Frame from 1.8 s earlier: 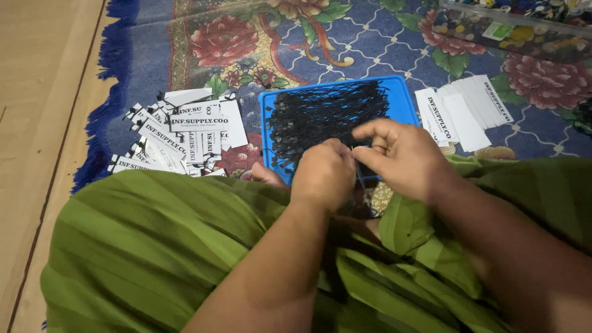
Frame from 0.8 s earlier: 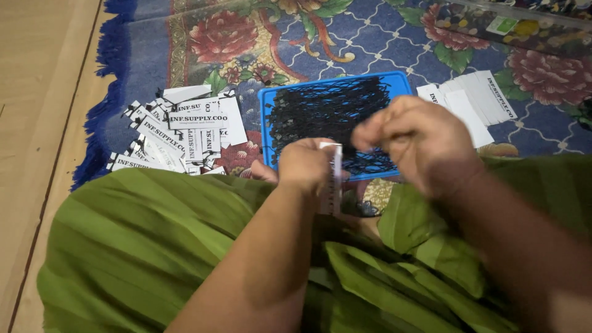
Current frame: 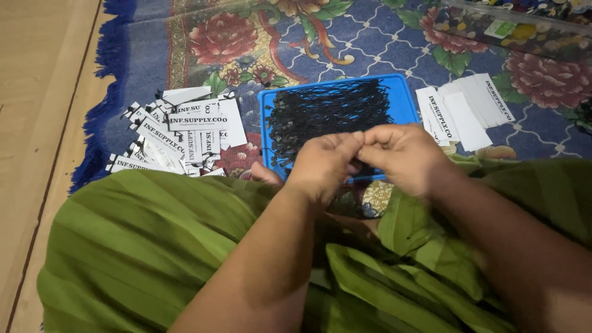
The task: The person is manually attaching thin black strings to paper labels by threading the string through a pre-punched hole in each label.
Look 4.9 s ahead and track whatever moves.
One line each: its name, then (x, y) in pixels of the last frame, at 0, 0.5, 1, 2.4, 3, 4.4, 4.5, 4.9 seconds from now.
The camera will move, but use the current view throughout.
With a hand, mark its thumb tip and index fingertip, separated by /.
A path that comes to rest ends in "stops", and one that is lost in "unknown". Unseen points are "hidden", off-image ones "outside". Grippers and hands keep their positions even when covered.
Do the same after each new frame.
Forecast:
white paper label: (340, 173) (340, 180) (345, 163) (345, 168) (349, 174) (341, 176) (341, 176) (352, 185)
thin black string: (352, 145) (357, 149) (350, 133) (355, 134) hidden (352, 146) (357, 146) hidden
left hand: (361, 135)/(360, 146) (352, 139)/(350, 140) (339, 135)/(341, 137) (344, 132)/(350, 138) (350, 141)/(357, 152) (342, 136)/(350, 146) (351, 143)/(353, 149) (347, 145)/(353, 145)
right hand: (354, 151)/(351, 153) (357, 151)/(357, 153) (358, 142)/(359, 140) (358, 137)/(357, 138) (352, 148)/(351, 151) (365, 150)/(363, 150) (371, 147)/(368, 148) (357, 141)/(353, 138)

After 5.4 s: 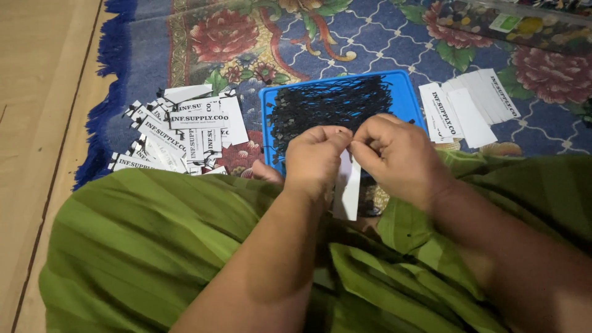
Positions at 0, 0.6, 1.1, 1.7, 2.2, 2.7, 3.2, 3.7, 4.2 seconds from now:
white paper label: (347, 185) (364, 157) (359, 139) (348, 121) (241, 98) (215, 129) stops
white paper label: (472, 118) (472, 118) (472, 118) (472, 118) (472, 118) (472, 118) (472, 118) (472, 118) (460, 99)
thin black string: hidden hidden (369, 125) (363, 93) hidden hidden hidden hidden hidden
left hand: (342, 135)/(346, 135) (357, 133)/(360, 135) (357, 146)/(350, 125) (333, 143)/(337, 133) (240, 116)/(251, 119) (341, 157)/(338, 148) (346, 145)/(345, 151) (303, 124)/(308, 125) (365, 191)/(367, 190)
right hand: (357, 146)/(354, 147) (370, 138)/(366, 145) (380, 127)/(378, 130) (401, 108)/(397, 106) (379, 137)/(382, 136) (376, 162)/(374, 159) (362, 144)/(362, 141) (420, 111)/(416, 112) (474, 142)/(482, 137)

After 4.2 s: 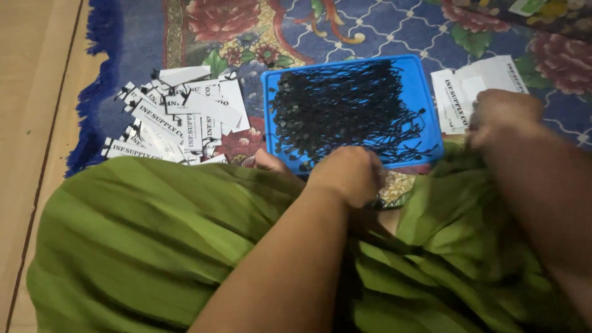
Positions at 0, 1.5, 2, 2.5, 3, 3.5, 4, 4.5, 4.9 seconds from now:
white paper label: (473, 91) (496, 79) (360, 142) (419, 121) (456, 131) (461, 159) (393, 92) (437, 167) (419, 172)
thin black string: hidden hidden hidden hidden hidden hidden (408, 105) (415, 123) (421, 117)
left hand: (372, 184)/(374, 182) (368, 145)/(362, 147) (350, 115)/(348, 111) (406, 123)/(411, 122) (436, 117)/(450, 107) (415, 101)/(412, 115) (399, 107)/(395, 117) (402, 120)/(404, 132) (426, 131)/(424, 116)
right hand: (483, 136)/(491, 131) (485, 123)/(482, 111) (385, 142)/(378, 141) (420, 118)/(417, 115) (446, 105)/(448, 100) (439, 100)/(433, 92) (416, 120)/(412, 107) (426, 131)/(409, 121) (430, 115)/(421, 109)

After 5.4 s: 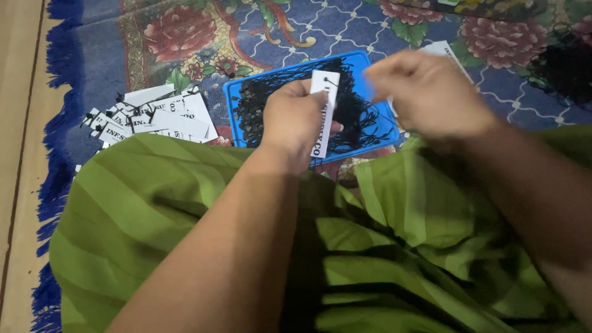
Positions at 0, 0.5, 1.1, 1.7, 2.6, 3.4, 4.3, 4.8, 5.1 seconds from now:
white paper label: (323, 114) (346, 117) (343, 120) (348, 121) (350, 122) (340, 125) (352, 130) (349, 125) (354, 129)
thin black string: (329, 82) (358, 81) (350, 85) (355, 86) hidden (350, 90) (350, 98) (349, 90) (349, 96)
left hand: (320, 100)/(329, 89) (352, 92)/(364, 88) (341, 93)/(353, 95) (346, 102)/(357, 94) (352, 89)/(356, 96) (340, 89)/(346, 95) (340, 96)/(349, 108) (338, 93)/(346, 100) (342, 94)/(348, 106)
right hand: (380, 81)/(377, 78) (372, 93)/(361, 90) (370, 91)/(364, 89) (370, 89)/(366, 91) (364, 95)/(363, 97) (361, 91)/(362, 99) (360, 102)/(356, 106) (360, 95)/(359, 102) (356, 102)/(358, 108)

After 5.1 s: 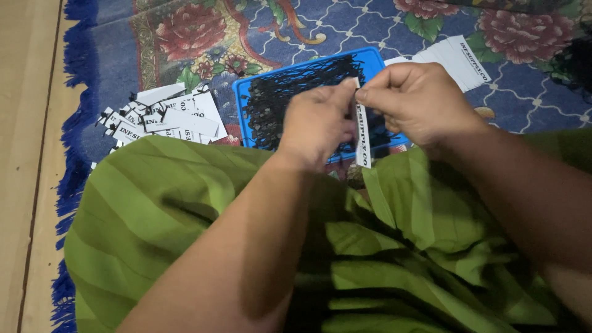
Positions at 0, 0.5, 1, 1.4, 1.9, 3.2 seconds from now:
white paper label: (362, 124) (341, 131) (352, 134) (356, 147) (364, 149) (362, 139)
thin black string: (357, 90) (353, 98) (364, 94) (348, 110) (341, 115) hidden
left hand: (349, 88)/(356, 100) (342, 96)/(356, 100) (360, 99)/(367, 108) (343, 104)/(347, 103) (341, 98)/(345, 99) (358, 104)/(362, 101)
right hand: (364, 96)/(366, 102) (365, 101)/(362, 104) (370, 93)/(370, 96) (357, 117)/(352, 102) (356, 114)/(357, 109) (377, 90)/(373, 94)

